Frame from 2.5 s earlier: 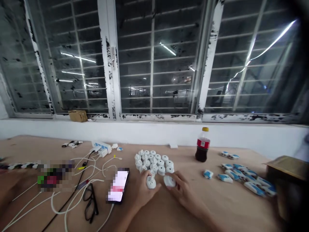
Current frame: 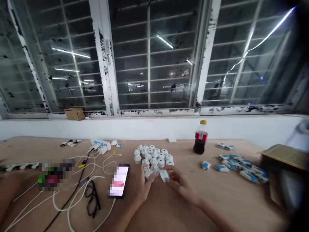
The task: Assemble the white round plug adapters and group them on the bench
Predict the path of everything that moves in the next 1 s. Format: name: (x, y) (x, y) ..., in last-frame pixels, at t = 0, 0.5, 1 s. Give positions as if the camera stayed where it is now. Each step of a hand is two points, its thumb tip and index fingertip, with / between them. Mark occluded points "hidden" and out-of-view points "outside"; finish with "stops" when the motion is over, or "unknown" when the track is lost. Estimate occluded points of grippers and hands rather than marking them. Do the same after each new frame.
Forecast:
white round adapter plug half: (148, 173) (157, 177) hidden
left hand: (153, 173)/(150, 168) (161, 183)/(159, 168) unknown

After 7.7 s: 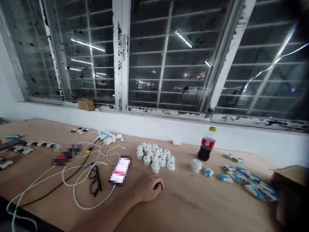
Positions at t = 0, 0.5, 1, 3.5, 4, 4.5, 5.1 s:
white round adapter plug half: (155, 168) (155, 168) (156, 168) (161, 171) (163, 173) (160, 173) (171, 174)
white round adapter cap: (171, 165) (171, 165) (172, 164) (168, 171) (169, 175) (167, 174) (174, 170)
left hand: (160, 186)/(165, 191) (160, 184)/(164, 187) (158, 171)/(153, 164) (161, 175)/(164, 166) (158, 175)/(168, 168) (159, 176)/(164, 167) (160, 177)/(161, 170)

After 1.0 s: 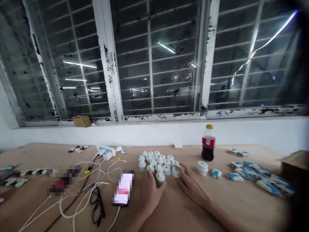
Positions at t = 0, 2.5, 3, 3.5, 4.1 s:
white round adapter plug half: (160, 177) (166, 180) (168, 183) (165, 183) (177, 182)
white round adapter cap: (176, 171) (173, 180) (175, 184) (172, 183) (179, 177)
left hand: (163, 181)/(157, 173) (167, 186)/(168, 174) (164, 186)/(172, 176) (165, 186)/(168, 175) (166, 187)/(166, 179)
right hand: (178, 176)/(172, 166) (173, 179)/(169, 178) (173, 173)/(178, 195) (171, 181)/(168, 180) (175, 177)/(180, 179)

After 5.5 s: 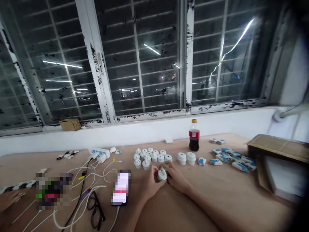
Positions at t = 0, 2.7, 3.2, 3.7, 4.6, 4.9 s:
white round adapter plug half: (162, 175) (165, 179) (159, 177) (174, 166) (187, 166) (187, 166)
white round adapter cap: (164, 168) hidden (164, 175) (175, 162) (186, 161) (186, 161)
white round adapter plug half: (146, 164) (146, 164) (146, 164) (146, 164) (156, 175) (156, 174)
left hand: (164, 180)/(159, 172) (162, 183)/(170, 173) (159, 182)/(163, 171) (153, 173)/(152, 164) (159, 180)/(156, 168) unknown

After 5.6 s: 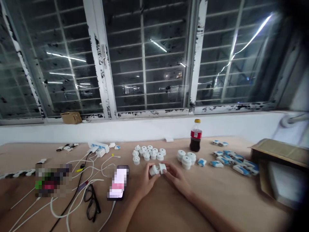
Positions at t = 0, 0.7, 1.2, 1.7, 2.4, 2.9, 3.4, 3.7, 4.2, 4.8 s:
white round adapter plug half: (154, 170) (157, 174) (157, 171) (157, 172) (158, 172) (156, 171) (158, 173) (158, 173) (165, 176) (177, 162)
white round adapter cap: (162, 168) (163, 173) (163, 170) (163, 171) (164, 171) (162, 170) (163, 171) (164, 172) (167, 172) (177, 158)
left hand: (157, 175)/(155, 166) (157, 178)/(161, 166) (157, 176)/(160, 165) (157, 177)/(161, 165) (156, 176)/(161, 165) (160, 175)/(160, 164) (158, 177)/(162, 166) (158, 177)/(161, 166) (162, 180)/(163, 172) (158, 178)/(161, 177)
right hand: (163, 169)/(160, 163) (164, 172)/(158, 169) (165, 170)/(160, 169) (165, 167)/(164, 176) (163, 171)/(162, 176) (163, 170)/(162, 172) unknown

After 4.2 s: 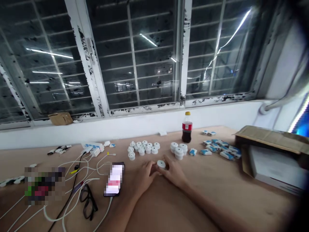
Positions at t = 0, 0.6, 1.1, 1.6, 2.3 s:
white round adapter plug half: (160, 168) (170, 155) stops
white round adapter cap: (161, 164) (171, 150) stops
white round adapter plug half: (148, 150) (148, 150) (149, 150) (148, 154) (145, 160)
white round adapter cap: (154, 150) (154, 150) (155, 151) (156, 154) (158, 160)
left hand: (158, 173)/(157, 165) (154, 170)/(156, 169) (156, 154)/(157, 147) unknown
right hand: (156, 165)/(161, 166) (164, 163)/(164, 154) unknown

